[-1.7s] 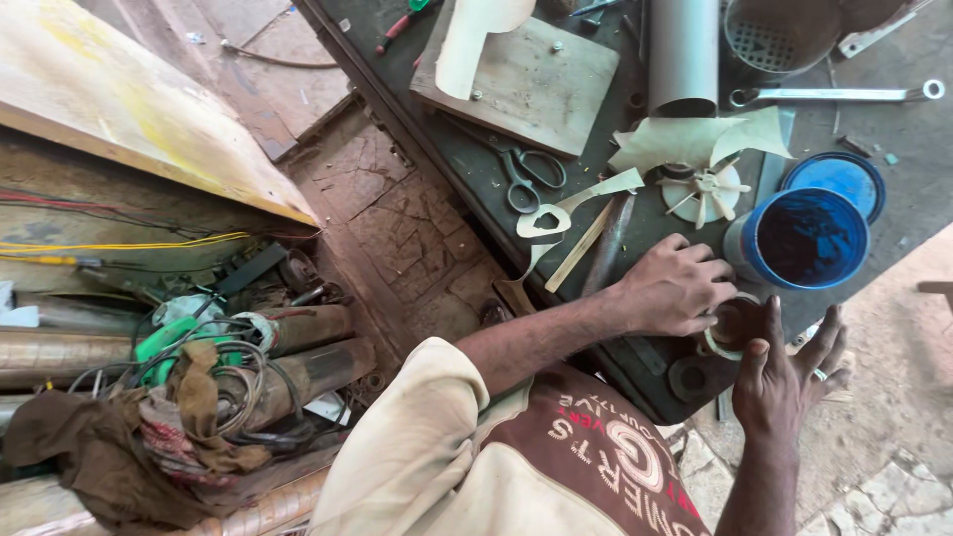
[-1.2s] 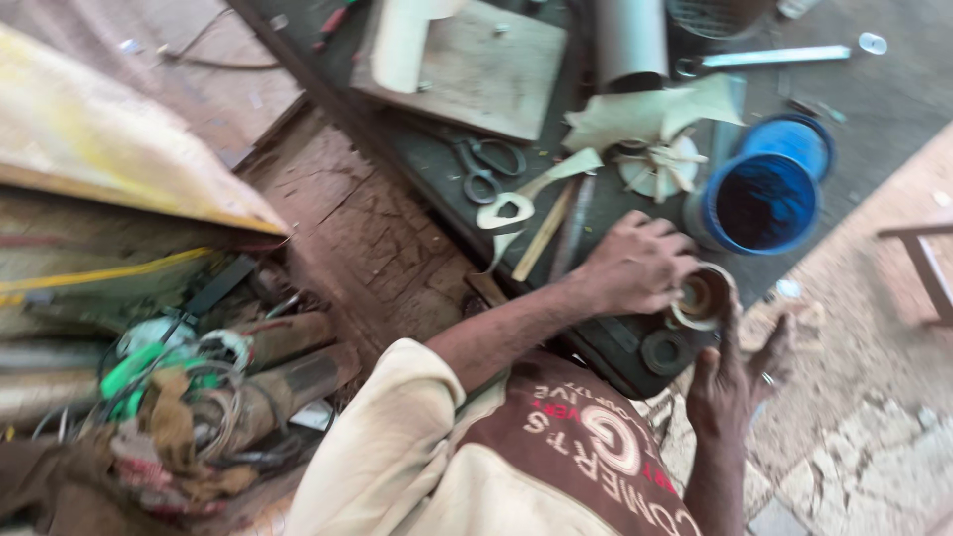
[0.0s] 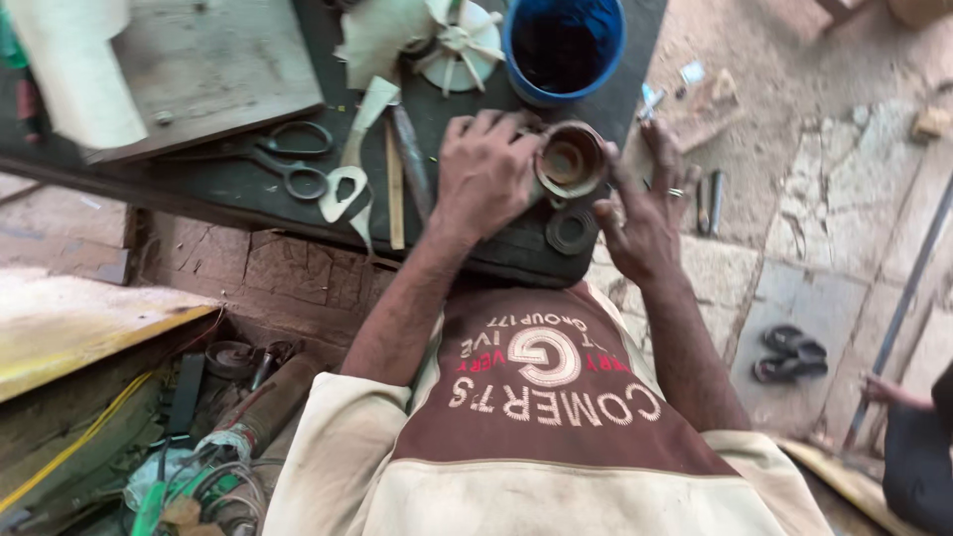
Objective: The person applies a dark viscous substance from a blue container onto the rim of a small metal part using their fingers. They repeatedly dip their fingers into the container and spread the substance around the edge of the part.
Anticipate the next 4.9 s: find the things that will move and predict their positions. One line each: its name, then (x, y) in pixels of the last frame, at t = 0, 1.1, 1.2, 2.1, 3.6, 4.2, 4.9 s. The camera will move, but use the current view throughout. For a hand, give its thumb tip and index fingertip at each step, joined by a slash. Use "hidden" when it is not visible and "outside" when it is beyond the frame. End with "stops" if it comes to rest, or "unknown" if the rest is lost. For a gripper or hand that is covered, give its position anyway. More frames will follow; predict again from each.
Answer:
blue plastic grease tub: (563, 45) (563, 45) (563, 45) (563, 45) (576, 7) outside (604, 125)
left hand: (532, 154)/(542, 136) (544, 159)/(560, 135) (544, 159)/(559, 137) (540, 162)/(555, 143) (573, 84)/outside (571, 88)/outside (582, 205)/(620, 33)
right hand: (598, 202)/(607, 145) (574, 251)/(594, 186) (566, 259)/(585, 192) (569, 256)/(583, 198) (678, 213)/(686, 140) (745, 229)/(751, 136) (667, 252)/(668, 140)

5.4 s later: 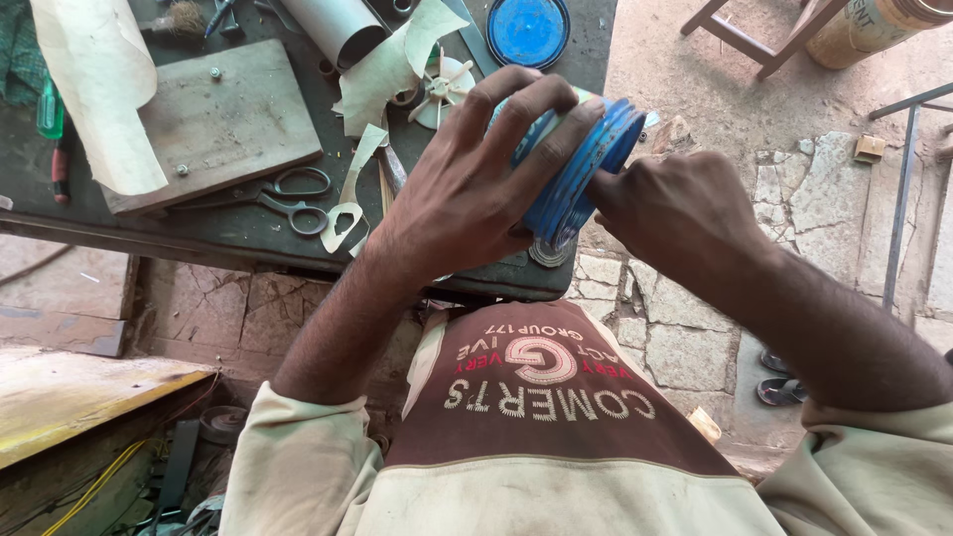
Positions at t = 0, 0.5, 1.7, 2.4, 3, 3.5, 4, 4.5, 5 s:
blue plastic grease tub: (573, 161) (536, 89) (505, 81) stops
left hand: (551, 224)/(586, 109) (527, 170)/(497, 19) (483, 174)/(472, 138) (479, 173)/(477, 144) (476, 170)/(477, 147) stops
right hand: (603, 199)/(619, 184) (642, 299)/(604, 167) (567, 185)/(543, 145) (552, 187)/(516, 159) (553, 189)/(516, 166) (601, 181)/(563, 165) (598, 159)/(561, 153) (609, 170)/(572, 159) (609, 192)/(578, 185)

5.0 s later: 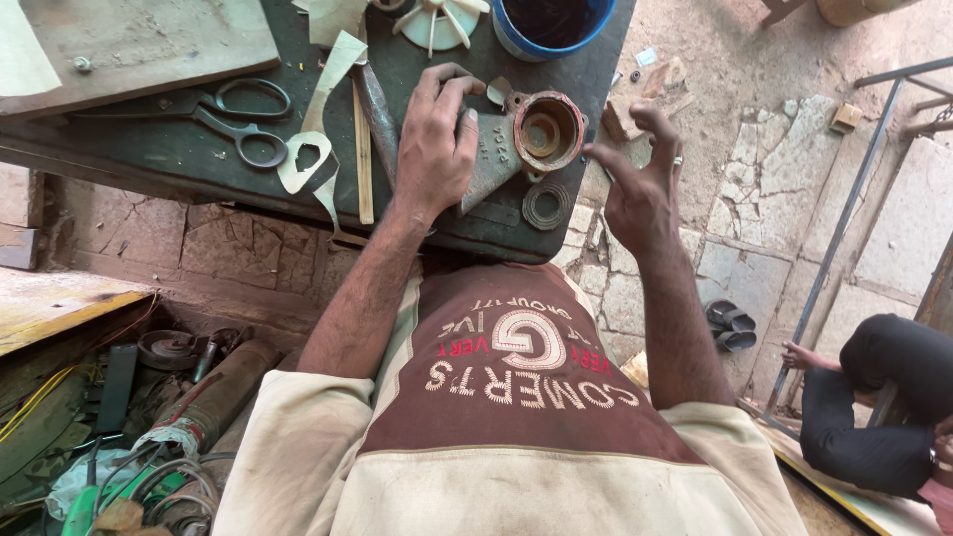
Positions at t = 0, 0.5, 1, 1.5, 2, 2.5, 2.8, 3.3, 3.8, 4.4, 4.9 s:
right hand: (619, 163)/(587, 151) (608, 187)/(575, 157) (589, 229)/(580, 149) (572, 224)/(546, 152) (579, 199)/(537, 166) (582, 193)/(537, 164) (584, 186)/(547, 157) (611, 192)/(584, 151) (575, 198)/(535, 164) (606, 184)/(574, 142) (619, 168)/(588, 136)

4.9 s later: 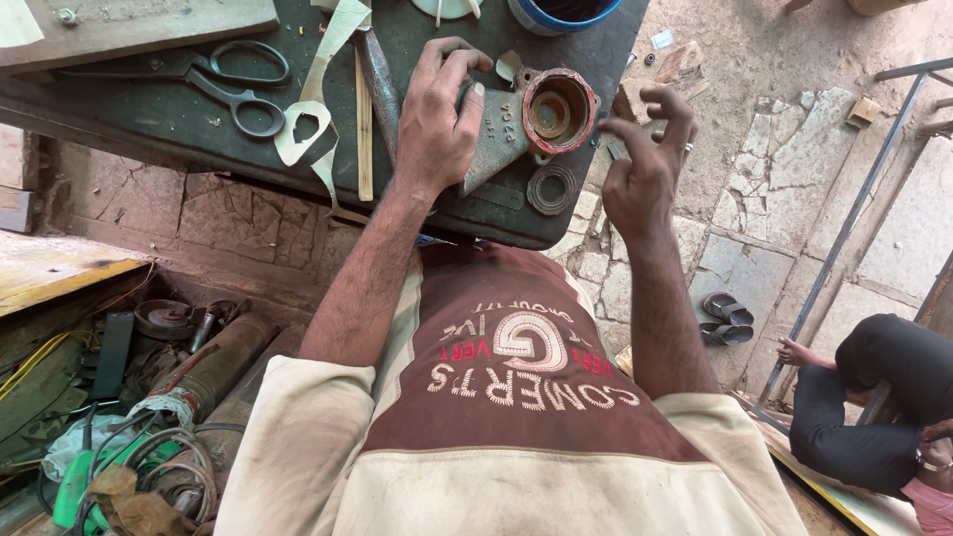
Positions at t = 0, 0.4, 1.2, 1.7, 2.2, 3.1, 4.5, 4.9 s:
right hand: (632, 156)/(603, 121) (567, 112)/(580, 79) (520, 139)/(549, 82) (529, 144)/(535, 96) (526, 136)/(539, 80) (558, 131)/(563, 79) (596, 171)/(575, 132) (531, 212)/(546, 124)

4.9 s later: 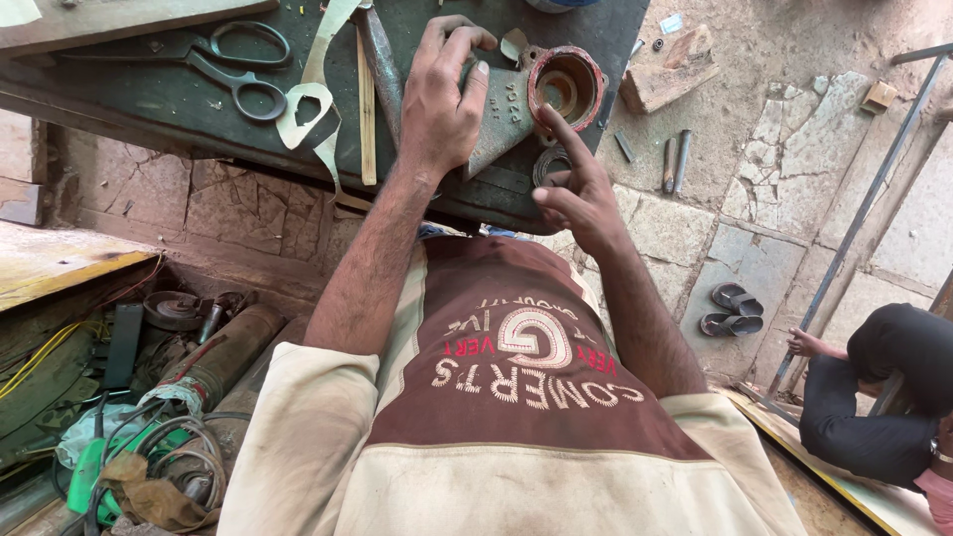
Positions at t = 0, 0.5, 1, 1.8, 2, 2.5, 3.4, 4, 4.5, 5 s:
cut paper gasket scrap with hole: (303, 102) (303, 102) (303, 102) (303, 102) (303, 102) (303, 102) hidden hidden hidden (235, 53)
left hand: (478, 65)/(489, 47) (480, 68)/(491, 48) (480, 68)/(491, 48) (475, 81)/(467, 31) (461, 119)/(473, 59) (427, 163)/(391, 89) unknown
right hand: (537, 196)/(553, 106) (580, 196)/(594, 117) (619, 156)/(619, 68) (672, 219)/(664, 125) (700, 221)/(670, 124) (716, 214)/(660, 113) (639, 204)/(614, 120) (634, 225)/(613, 151) (638, 224)/(610, 147) (635, 242)/(610, 165)

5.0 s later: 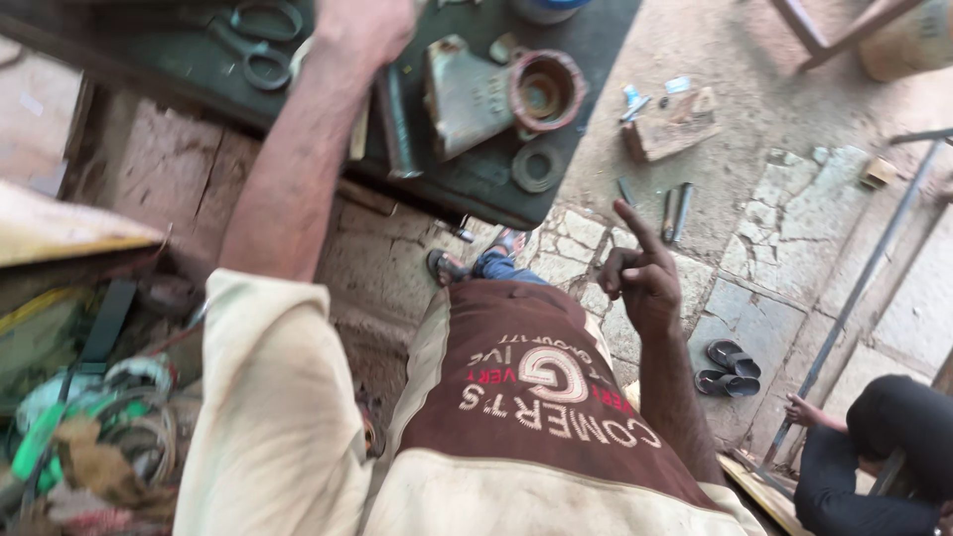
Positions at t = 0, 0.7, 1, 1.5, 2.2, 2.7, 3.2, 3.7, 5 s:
blue plastic grease tub: (548, 7) (548, 7) (548, 7) (546, 38) (578, 63) (568, 55) (571, 104) (567, 111) (572, 138)
cut paper gasket scrap with hole: (302, 57) (365, 90) stops
left hand: (411, 1)/outside (471, 91)/(456, 28) (554, 153)/(517, 57) (603, 110)/outside (585, 161)/outside (560, 159)/outside (496, 213)/(557, 12) (496, 205)/(554, 36) (522, 238)/(559, 8)
right hand: (635, 277)/(620, 205) (717, 283)/(681, 194) (670, 190)/(658, 117) (639, 112)/outside (622, 140)/(674, 57) (630, 136)/(758, 86) (622, 134)/(659, 100) (618, 168)/(653, 171) (727, 254)/(702, 155)

